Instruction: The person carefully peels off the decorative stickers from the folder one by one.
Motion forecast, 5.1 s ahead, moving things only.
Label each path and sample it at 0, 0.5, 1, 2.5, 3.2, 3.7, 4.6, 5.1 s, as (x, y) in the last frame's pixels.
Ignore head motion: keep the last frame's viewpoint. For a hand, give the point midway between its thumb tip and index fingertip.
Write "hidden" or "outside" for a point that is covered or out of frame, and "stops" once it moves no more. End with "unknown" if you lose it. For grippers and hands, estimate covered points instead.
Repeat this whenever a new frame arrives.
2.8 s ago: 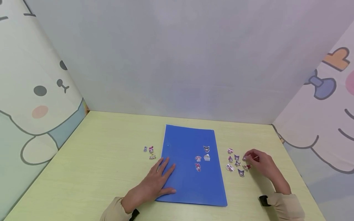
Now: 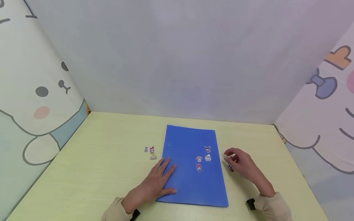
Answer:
right hand: (227, 159) (219, 160) (214, 161) (210, 160) stops

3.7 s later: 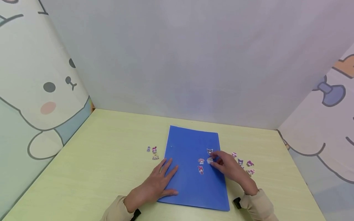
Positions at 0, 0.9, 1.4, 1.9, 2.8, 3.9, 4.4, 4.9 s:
white character sticker: (210, 161) (210, 161) (210, 160) (210, 161) (210, 161) (212, 161) (217, 157) (223, 155)
right hand: (212, 163) (213, 164) (213, 162) (213, 161) (214, 162) (216, 162) (221, 158) (227, 157)

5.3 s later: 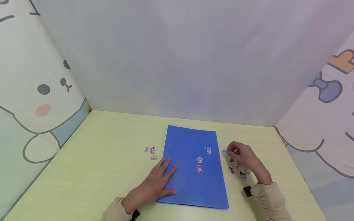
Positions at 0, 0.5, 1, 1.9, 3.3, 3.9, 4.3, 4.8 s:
right hand: (229, 154) (231, 156) (230, 158) (222, 155) (208, 163) (204, 167) (202, 169) (202, 169)

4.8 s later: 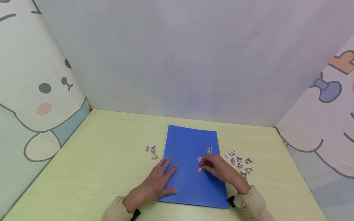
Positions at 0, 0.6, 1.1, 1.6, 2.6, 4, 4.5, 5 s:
dark pink character sticker: (200, 169) (200, 169) (201, 168) (203, 168) (215, 159) (228, 152) (233, 152) (236, 151)
right hand: (203, 169) (203, 171) (203, 170) (206, 169) (217, 161) (231, 155) (237, 154) (241, 154)

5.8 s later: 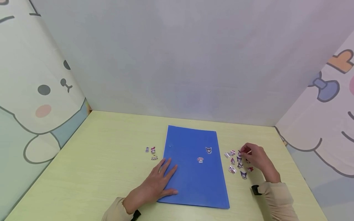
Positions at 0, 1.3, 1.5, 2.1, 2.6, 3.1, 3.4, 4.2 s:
right hand: (244, 155) (233, 151) (231, 151) (224, 150) (219, 151) (216, 153) (215, 154) (213, 154)

